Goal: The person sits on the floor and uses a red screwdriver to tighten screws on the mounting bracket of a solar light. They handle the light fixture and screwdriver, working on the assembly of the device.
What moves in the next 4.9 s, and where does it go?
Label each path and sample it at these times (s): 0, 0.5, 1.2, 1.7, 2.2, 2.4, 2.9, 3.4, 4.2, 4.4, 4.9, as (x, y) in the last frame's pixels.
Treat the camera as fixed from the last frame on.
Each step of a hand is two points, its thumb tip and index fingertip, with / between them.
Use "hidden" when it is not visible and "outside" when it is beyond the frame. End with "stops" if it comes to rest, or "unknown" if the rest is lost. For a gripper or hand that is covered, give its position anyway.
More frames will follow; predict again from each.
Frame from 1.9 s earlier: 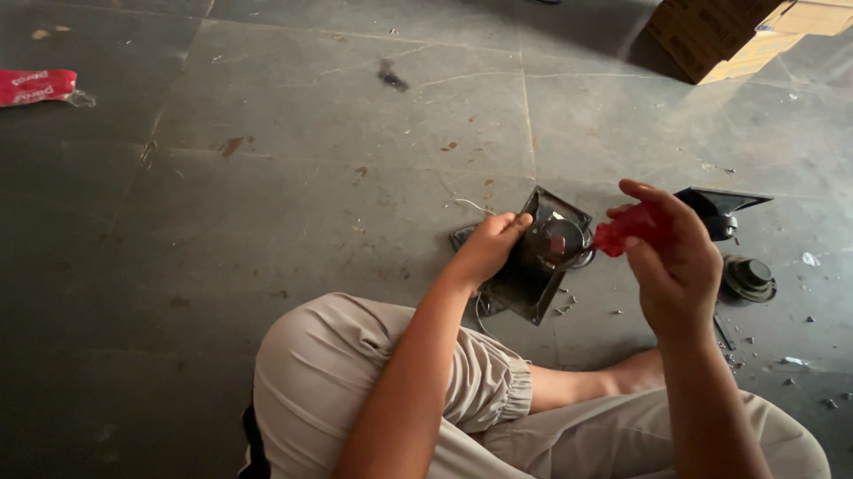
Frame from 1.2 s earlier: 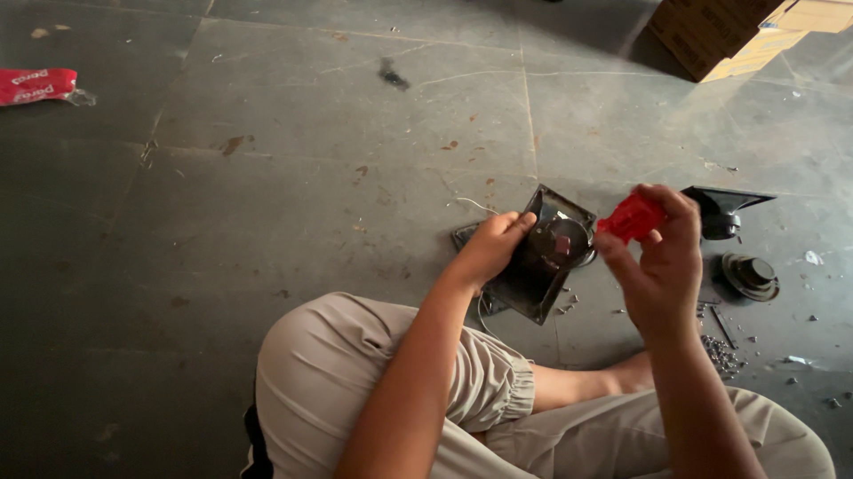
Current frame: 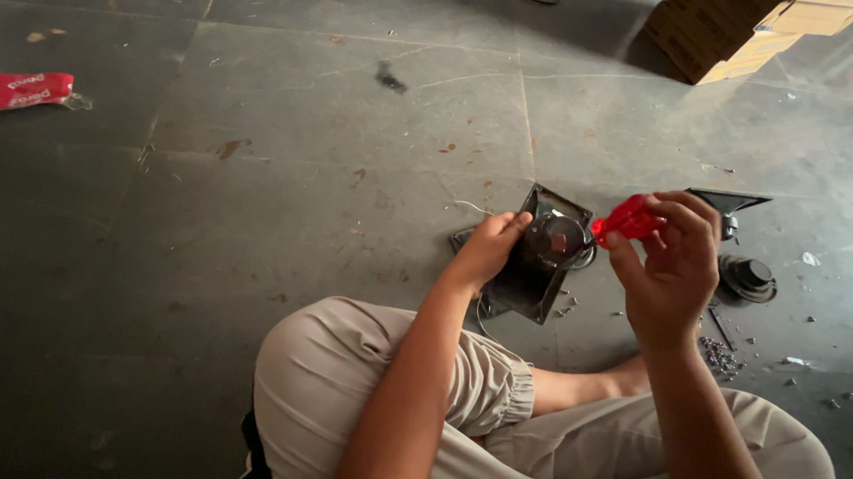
right hand: (612, 234)/(649, 209) (614, 234)/(655, 209) (608, 235)/(647, 211) (596, 244)/(643, 207) (597, 239)/(649, 206) (607, 241)/(650, 194) (600, 242)/(641, 201) (628, 234)/(633, 207) (620, 243)/(641, 204) (598, 242)/(645, 215) (627, 245)/(658, 197)

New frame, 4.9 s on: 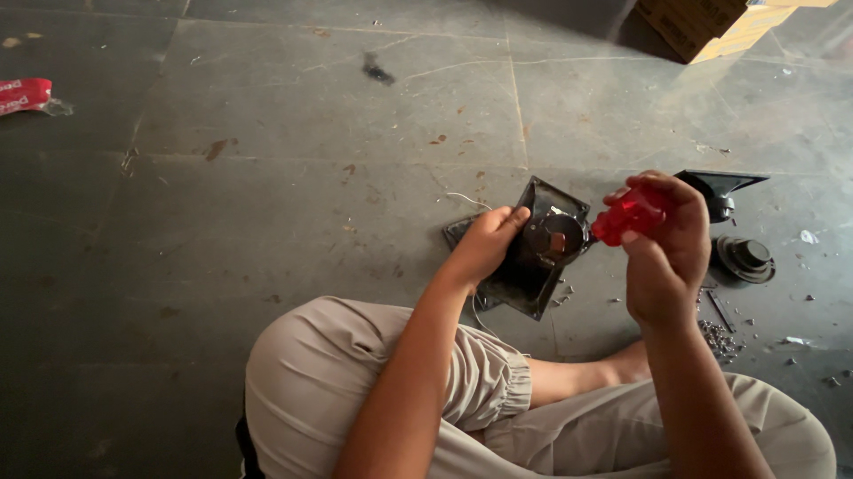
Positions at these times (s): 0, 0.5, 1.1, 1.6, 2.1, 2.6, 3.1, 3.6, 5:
red-handled screwdriver: (626, 217) (640, 221) (606, 233) (641, 224) (575, 278) (627, 228) (648, 214) (601, 218) (568, 225)
black rectangular horn-shaped fixture: (540, 246) (543, 244) (534, 222) (528, 220) (521, 211) (528, 204) (508, 199) (503, 198) (503, 236)
left hand: (525, 210)/(530, 229) (524, 208)/(533, 225) (508, 190)/(521, 206) (501, 188)/(515, 200) (489, 182)/(507, 196) (500, 193)/(496, 181) (485, 191)/(479, 172) (474, 190)/(460, 173) (482, 201)/(470, 205)
right hand: (622, 231)/(652, 181) (659, 226)/(676, 184) (575, 232)/(578, 217) (614, 217)/(615, 208) (569, 287)/(572, 280) (607, 232)/(630, 201) (657, 210)/(689, 200) (586, 214)/(600, 202) (547, 240)/(568, 228)

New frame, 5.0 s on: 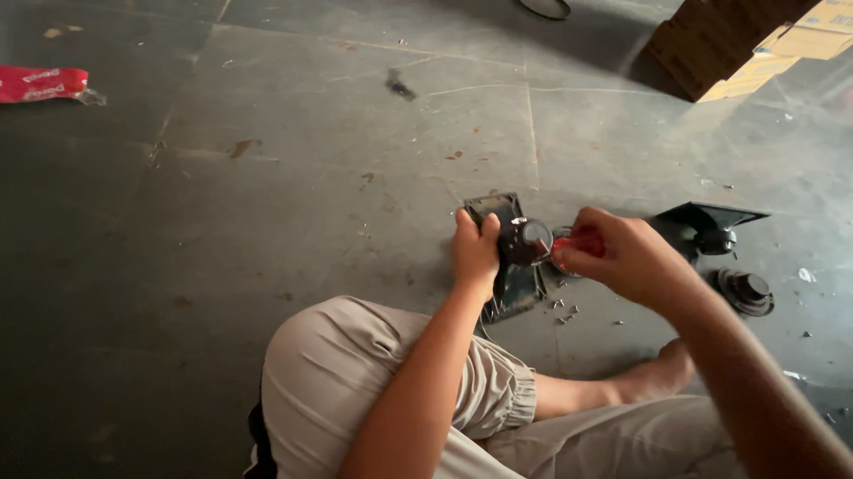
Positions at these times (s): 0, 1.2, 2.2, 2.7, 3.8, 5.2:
left hand: (493, 217)/(481, 220) (507, 217)/(494, 220) (505, 218)/(495, 219) (507, 218)/(498, 220) (500, 218)/(491, 218) (493, 225)/(490, 225)
right hand: (558, 258)/(578, 248) (572, 274)/(578, 226) (556, 248)/(588, 236) (557, 263)/(553, 220) (574, 239)/(605, 205) (573, 244)/(582, 206)

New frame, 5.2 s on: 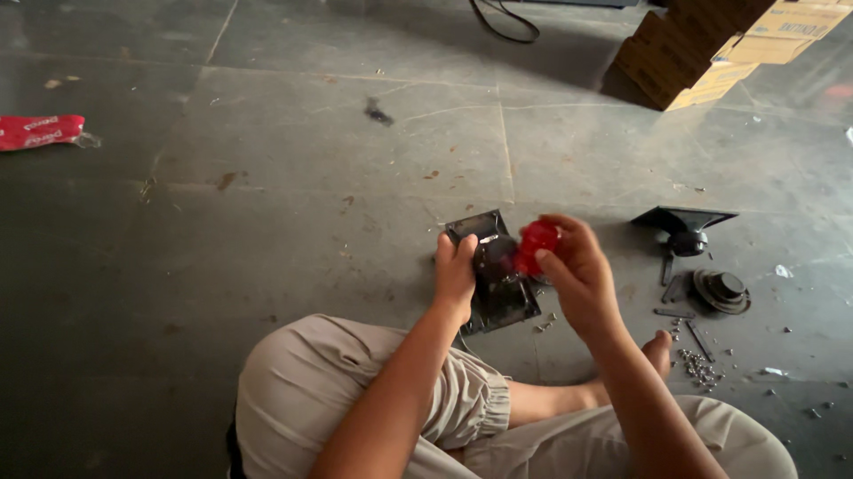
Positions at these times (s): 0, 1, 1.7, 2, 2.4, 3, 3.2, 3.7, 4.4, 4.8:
red-handled screwdriver: (534, 249) (542, 244) (545, 253) (540, 263) (554, 248) stops
right hand: (541, 253)/(547, 216) (546, 253)/(560, 216) (532, 256)/(545, 222) (543, 275)/(535, 244) (538, 257)/(554, 223) (541, 252)/(560, 219) (551, 259)/(560, 215) (551, 257)/(563, 216) (541, 259)/(563, 225) (551, 264)/(557, 226)

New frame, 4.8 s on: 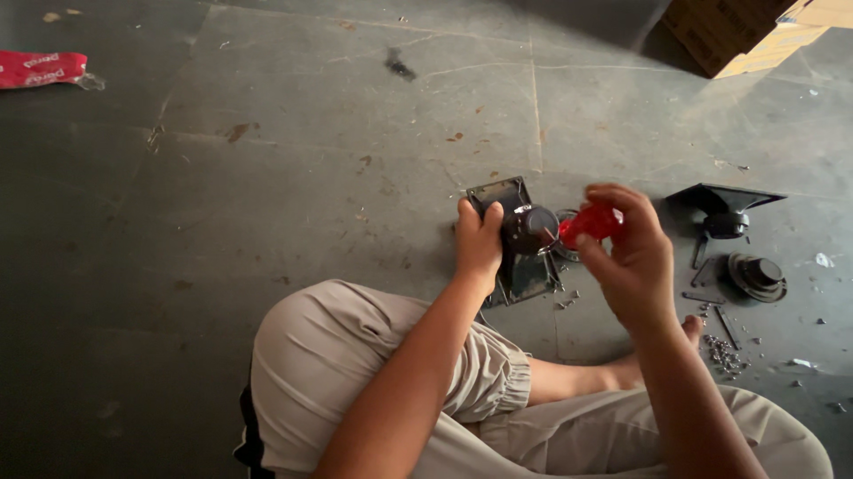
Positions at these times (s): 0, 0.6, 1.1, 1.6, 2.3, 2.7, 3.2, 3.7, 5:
red-handled screwdriver: (590, 225) (588, 216) (589, 220) (593, 220) (590, 220) (595, 222) (604, 228) (596, 243) (605, 248)
right hand: (582, 240)/(593, 199) (579, 232)/(605, 184) (584, 235)/(617, 191) (575, 222)/(606, 193) (584, 229)/(599, 190) (587, 224)/(619, 188) (589, 223)/(612, 194) (603, 223)/(607, 232) (598, 263)/(600, 231)

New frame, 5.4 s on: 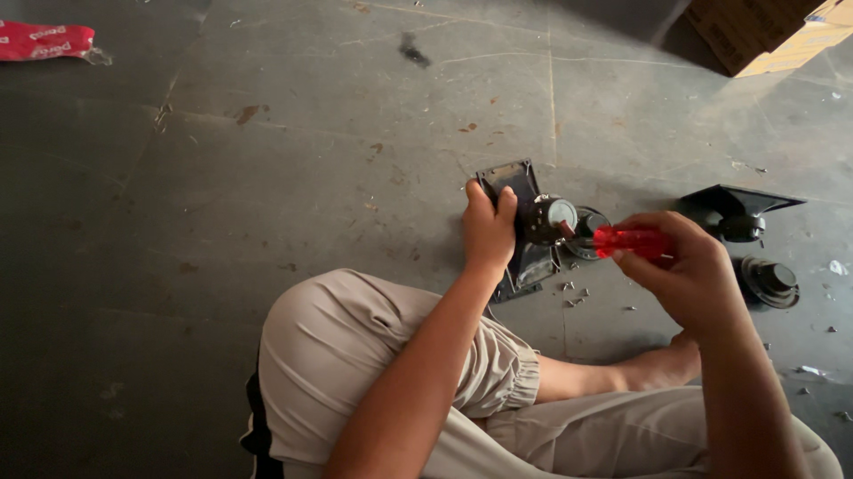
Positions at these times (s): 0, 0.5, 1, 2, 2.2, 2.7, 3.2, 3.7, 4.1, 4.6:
red-handled screwdriver: (626, 242) (628, 243) (625, 246) (618, 251) (617, 251) (608, 255) (612, 254) (613, 259) (613, 259) (613, 283)
right hand: (621, 256)/(628, 226) (620, 255)/(626, 224) (608, 245)/(624, 225) (603, 254)/(615, 235) (608, 269)/(622, 226) (605, 269)/(602, 242) (607, 265)/(609, 244) (597, 274)/(595, 245) (605, 269)/(604, 249) (598, 291)/(587, 263)

